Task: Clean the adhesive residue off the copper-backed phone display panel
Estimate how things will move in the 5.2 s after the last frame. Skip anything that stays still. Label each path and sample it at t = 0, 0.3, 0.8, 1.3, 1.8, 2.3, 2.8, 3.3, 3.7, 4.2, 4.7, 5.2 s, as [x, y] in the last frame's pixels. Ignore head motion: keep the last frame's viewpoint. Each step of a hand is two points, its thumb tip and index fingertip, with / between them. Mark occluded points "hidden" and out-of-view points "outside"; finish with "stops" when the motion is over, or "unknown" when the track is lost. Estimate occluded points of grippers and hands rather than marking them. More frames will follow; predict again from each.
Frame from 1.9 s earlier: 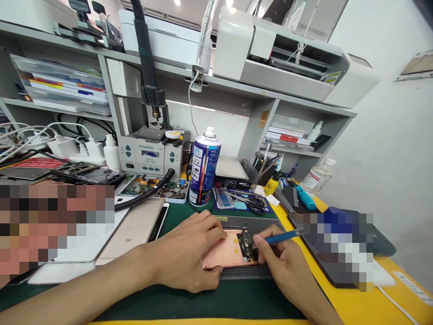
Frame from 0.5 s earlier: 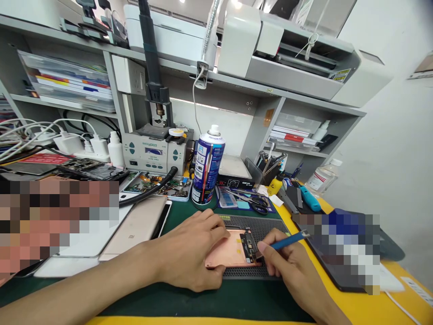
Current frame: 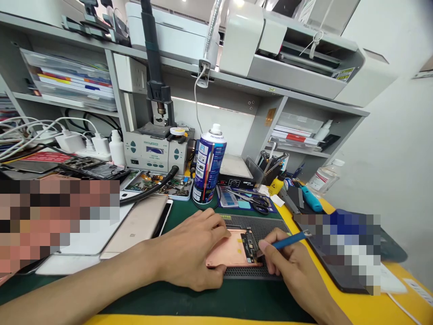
right hand: [259, 237]/[264, 257] [259, 235]/[263, 253] [257, 232]/[260, 250] [258, 232]/[261, 250] [263, 231]/[261, 247] [261, 230]/[261, 246] [261, 230]/[262, 248] [260, 230]/[260, 249] [260, 230]/[259, 248] stops

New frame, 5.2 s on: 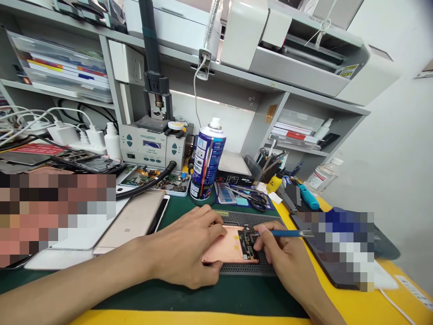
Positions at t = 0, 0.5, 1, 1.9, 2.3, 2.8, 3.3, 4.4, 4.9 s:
copper-backed phone display panel: [229, 245] [230, 246] [234, 244] [232, 246] [232, 251] [235, 248] [239, 245] [241, 243] [239, 240]
blue-handled scraper tool: [283, 233] [302, 239] [309, 252] [291, 243] [288, 241] [298, 249] [265, 231] [268, 224] [246, 221]
left hand: [218, 267]/[225, 246] [216, 266]/[236, 241] [214, 260]/[240, 238] [218, 264]/[229, 249] [214, 266]/[232, 247] [219, 264]/[236, 238] [214, 244]/[238, 227] [218, 256]/[235, 249] [218, 257]/[234, 247]
right hand: [260, 226]/[257, 242] [276, 228]/[271, 246] [279, 239]/[272, 254] [263, 234]/[265, 257] [267, 234]/[270, 257] [286, 223]/[270, 229] [252, 237]/[257, 235] [252, 226]/[255, 244] [230, 234]/[232, 238]

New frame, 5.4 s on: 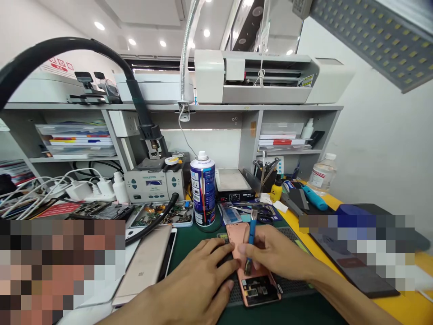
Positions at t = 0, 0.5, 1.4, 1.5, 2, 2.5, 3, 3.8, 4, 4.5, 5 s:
blue-handled scraper tool: [251, 239] [255, 241] [261, 237] [261, 252] [259, 244] [261, 241] [263, 239] [264, 237] [266, 240] [277, 239] [279, 237]
left hand: [233, 285]/[247, 269] [232, 288]/[244, 271] [233, 286]/[245, 267] [232, 286]/[245, 267] [229, 284]/[243, 265] [230, 288]/[246, 269] [229, 288]/[247, 270] [233, 251]/[239, 253] [234, 255]/[239, 256] stops
right hand: [239, 258]/[245, 266] [239, 257]/[247, 266] [246, 258]/[255, 270] [248, 262]/[257, 272] [252, 263]/[262, 273] [255, 257]/[269, 270] [256, 260]/[267, 273] [247, 248]/[259, 262] [250, 251]/[262, 267] [256, 248]/[267, 263] [263, 238]/[273, 257]

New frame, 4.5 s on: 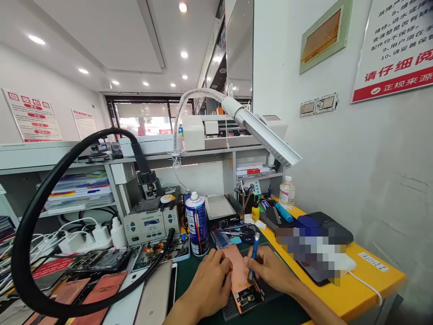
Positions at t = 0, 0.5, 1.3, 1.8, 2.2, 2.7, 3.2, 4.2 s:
blue-handled scraper tool: [254, 253] [257, 251] [265, 254] [267, 254] [268, 258] [269, 258] [268, 257] [270, 254]
left hand: [229, 273]/[232, 274] [228, 273]/[232, 274] [253, 316]/[267, 302] [252, 313]/[269, 302] [251, 312]/[267, 301] [251, 312]/[266, 299] [251, 309]/[265, 298] [259, 305]/[262, 296]
right hand: [241, 263]/[251, 274] [245, 255]/[254, 269] [255, 258]/[264, 273] stops

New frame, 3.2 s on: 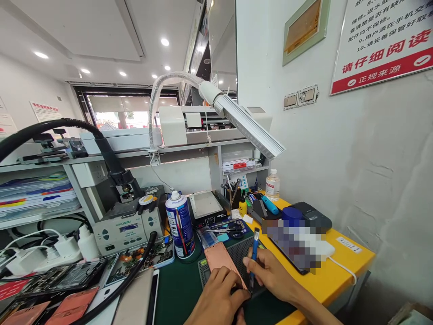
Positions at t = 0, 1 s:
left hand: [238, 309]/[252, 295] [246, 304]/[249, 294]

